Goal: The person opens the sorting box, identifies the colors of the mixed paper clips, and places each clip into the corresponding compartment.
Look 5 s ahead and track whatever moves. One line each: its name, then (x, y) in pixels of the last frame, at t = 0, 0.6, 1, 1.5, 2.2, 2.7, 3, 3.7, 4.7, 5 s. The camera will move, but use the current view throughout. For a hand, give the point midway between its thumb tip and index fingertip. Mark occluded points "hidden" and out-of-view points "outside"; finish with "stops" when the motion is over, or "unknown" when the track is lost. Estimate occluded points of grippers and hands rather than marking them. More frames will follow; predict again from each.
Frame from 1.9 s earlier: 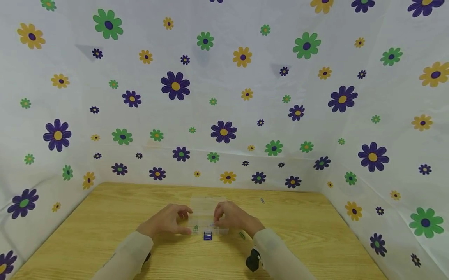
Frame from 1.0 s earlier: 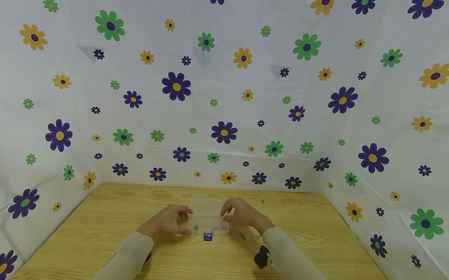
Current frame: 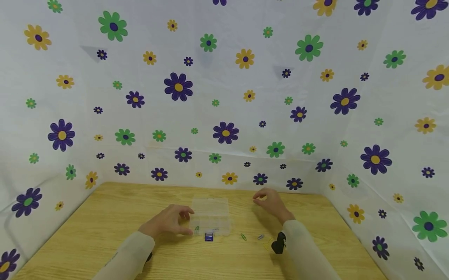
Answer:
blue paper clip: hidden hidden hidden (261, 204) (256, 206) (246, 209) (239, 212) (225, 222) (215, 227) (215, 230)
right hand: (254, 198) (263, 200) (264, 200) (263, 203) (257, 204) (249, 207) (243, 211) (229, 220) (220, 224) (220, 221)

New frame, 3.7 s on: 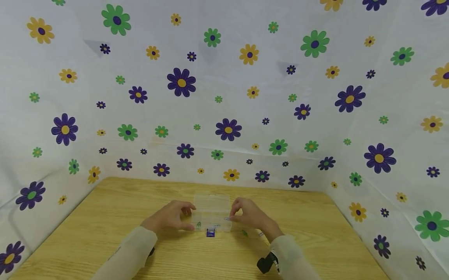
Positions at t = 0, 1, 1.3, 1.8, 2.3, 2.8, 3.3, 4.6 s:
blue paper clip: (227, 219) (217, 223) stops
right hand: (231, 217) (222, 220) (222, 218) (236, 215) (248, 216) (256, 217) (260, 219) (264, 229)

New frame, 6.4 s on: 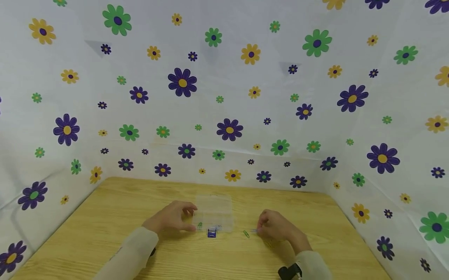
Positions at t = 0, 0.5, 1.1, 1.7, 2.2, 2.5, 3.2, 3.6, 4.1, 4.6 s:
blue paper clip: (254, 231) (246, 226) (236, 224) (224, 223) (219, 224) stops
right hand: (259, 228) (251, 224) (242, 222) (230, 221) (224, 221) (223, 221) (238, 219) (244, 222) (248, 227) (248, 230)

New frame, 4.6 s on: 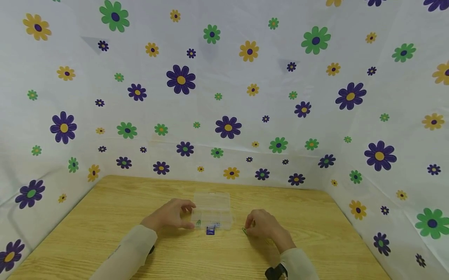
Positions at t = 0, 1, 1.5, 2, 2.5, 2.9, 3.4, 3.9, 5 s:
green paper clip: (245, 231) (242, 232) (236, 222) (224, 217) (212, 215) (206, 217) (200, 220) stops
right hand: (247, 228) (247, 229) (241, 220) (228, 215) (217, 213) (212, 215) (204, 217) stops

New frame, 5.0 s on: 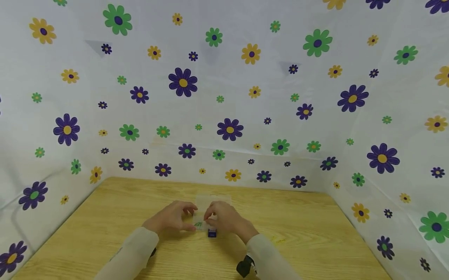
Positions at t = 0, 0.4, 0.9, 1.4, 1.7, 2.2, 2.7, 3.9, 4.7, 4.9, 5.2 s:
yellow paper clip: hidden hidden hidden (272, 239) (272, 239) (272, 239) (272, 239) (273, 238) (261, 225) (256, 223) (249, 221)
right hand: (207, 218) (222, 217) (241, 220) (255, 226) (259, 228) (265, 233) (272, 234) (273, 234) (262, 221) (259, 219) (252, 218)

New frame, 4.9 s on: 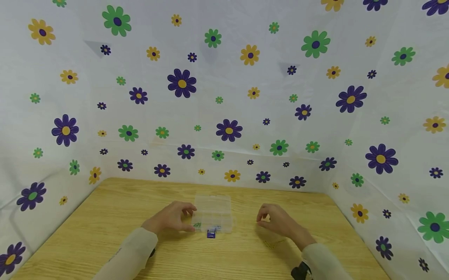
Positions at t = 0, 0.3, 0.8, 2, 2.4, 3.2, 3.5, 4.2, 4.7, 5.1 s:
yellow paper clip: (255, 223) (248, 221) (237, 220) (228, 224) (227, 228) stops
yellow paper clip: hidden hidden hidden hidden hidden hidden hidden (277, 241) (278, 241) (268, 230)
right hand: (258, 220) (251, 219) (240, 217) (232, 220) (241, 217) (263, 227) (272, 231) (279, 237) (280, 237) (269, 227)

